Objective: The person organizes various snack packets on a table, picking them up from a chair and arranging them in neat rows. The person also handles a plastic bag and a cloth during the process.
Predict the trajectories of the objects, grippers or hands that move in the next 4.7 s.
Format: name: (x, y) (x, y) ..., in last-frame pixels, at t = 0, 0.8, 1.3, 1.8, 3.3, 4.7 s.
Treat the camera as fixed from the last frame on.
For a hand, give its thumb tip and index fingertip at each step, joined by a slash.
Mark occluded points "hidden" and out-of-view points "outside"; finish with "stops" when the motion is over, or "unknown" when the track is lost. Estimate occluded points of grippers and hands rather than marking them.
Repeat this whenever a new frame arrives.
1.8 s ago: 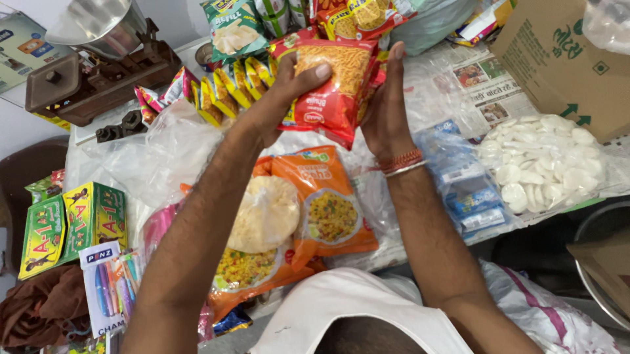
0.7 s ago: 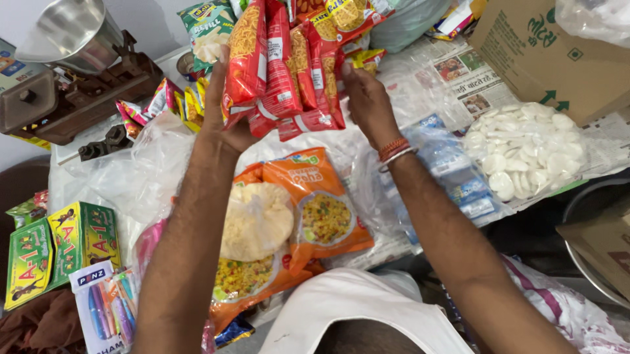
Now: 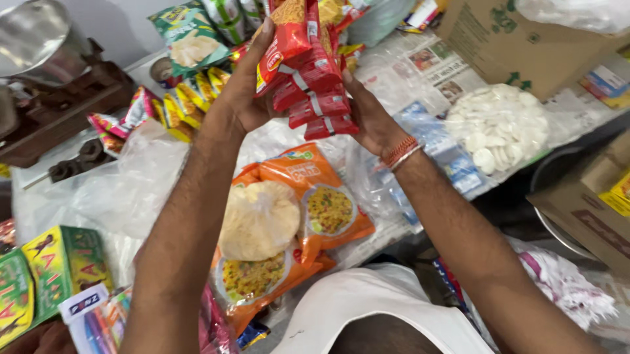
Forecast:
bunch of red snack packets: (308, 69) (411, 29) (414, 22) (409, 14) (416, 7) (290, 120)
left hand: (264, 30)/(299, 38) (374, 42)/(377, 47) (400, 49)/(375, 50) (406, 41)/(380, 34) (416, 49)/(383, 22) (187, 227)/(156, 191)
right hand: (352, 73)/(322, 73) (427, 21)/(432, 20) (427, 38)/(430, 24) (427, 26)/(425, 9) (411, 33)/(417, 4) (165, 225)/(125, 201)

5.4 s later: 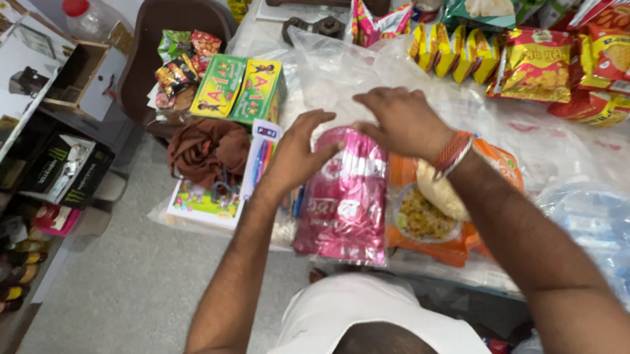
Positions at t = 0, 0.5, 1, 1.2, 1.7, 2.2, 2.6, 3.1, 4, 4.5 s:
clear plastic bag: (354, 74) (357, 82) (284, 73) (283, 111) (156, 184) (76, 263) (77, 276) (91, 312) (112, 311) (109, 304)
left hand: (338, 147)/(330, 115) (303, 131)/(297, 108) (238, 103)/(246, 90) (235, 106)/(258, 101) outside outside outside (123, 277)/(144, 264) (46, 306)/(28, 275) outside
right hand: (363, 129)/(360, 98) (408, 66)/(403, 63) (411, 64)/(414, 41) (394, 171)/(400, 145) (314, 291)/(305, 259) (66, 330)/(106, 278) (38, 303)/(53, 285) (43, 329)/(41, 306) (44, 317)/(54, 308) (138, 321)/(155, 312)

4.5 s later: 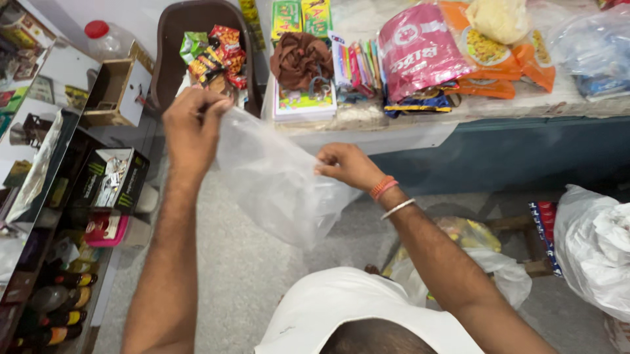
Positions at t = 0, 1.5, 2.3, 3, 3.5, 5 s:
clear plastic bag: (281, 182) (301, 187) (258, 180) (232, 155) (225, 200) (250, 196)
left hand: (226, 102)/(222, 99) (290, 142)/(286, 136) (138, 136)/(155, 136) (136, 223)/(144, 210) (191, 171)/(191, 165) (221, 168)/(211, 163)
right hand: (316, 172)/(323, 166) (313, 154)/(317, 149) (358, 116)/(358, 123) (323, 169)/(323, 171) (258, 162)/(259, 138) (268, 167)/(263, 152)

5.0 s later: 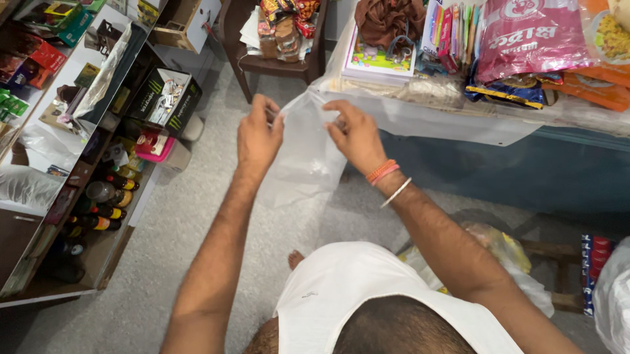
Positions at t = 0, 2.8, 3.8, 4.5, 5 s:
clear plastic bag: (303, 152) (460, 78) (400, 55) (434, 63) outside
left hand: (281, 116)/(272, 108) (317, 119)/(310, 100) (249, 60)/(253, 53) (381, 8)/(400, 10) outside

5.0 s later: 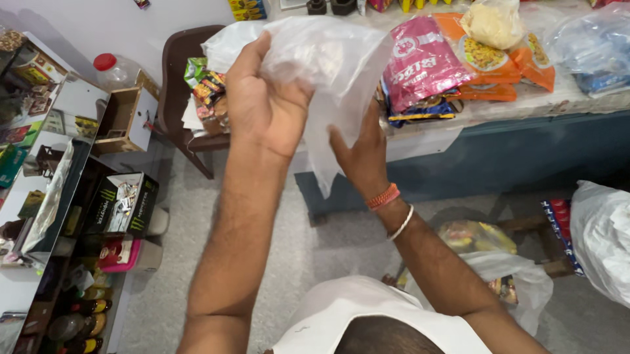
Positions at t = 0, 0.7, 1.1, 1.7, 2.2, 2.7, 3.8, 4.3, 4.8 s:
clear plastic bag: (325, 74) (323, 154) (334, 176) (418, 148) (535, 121) (612, 4) outside outside outside
left hand: (260, 34)/(281, 25) (270, 190)/(273, 180) (286, 144)/(290, 119) (380, 100)/(362, 67) (502, 124)/(497, 112) (563, 29)/(564, 2) outside outside outside
right hand: (333, 128)/(367, 92) (371, 116)/(346, 96) (355, 116)/(352, 103) (498, 124)/(456, 113) (596, 127)/(598, 106) outside outside outside outside

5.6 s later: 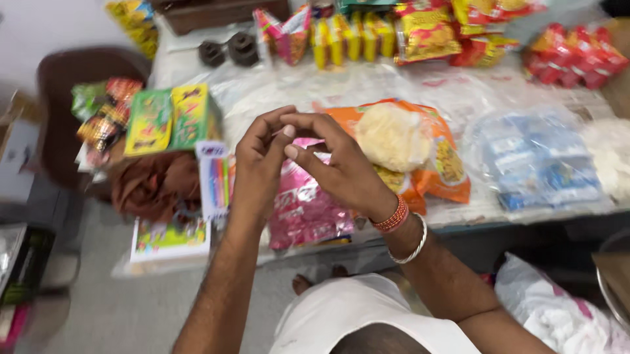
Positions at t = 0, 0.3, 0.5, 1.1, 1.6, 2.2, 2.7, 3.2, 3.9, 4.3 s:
black Finger Chips packets: (103, 126) (103, 126) (103, 126) (103, 126) (103, 126) (103, 126) (122, 144) (115, 127) outside outside
left hand: (291, 130)/(293, 110) (211, 184)/(211, 161) (132, 227)/(135, 202) outside outside (65, 139)/(73, 138) (117, 136)/(115, 132) (107, 120)/(109, 120) outside outside
right hand: (290, 153)/(286, 121) (206, 202)/(198, 174) (118, 262)/(109, 230) outside outside (22, 143)/(39, 140) (52, 132)/(73, 131) (52, 126)/(70, 124) outside/(10, 86) outside

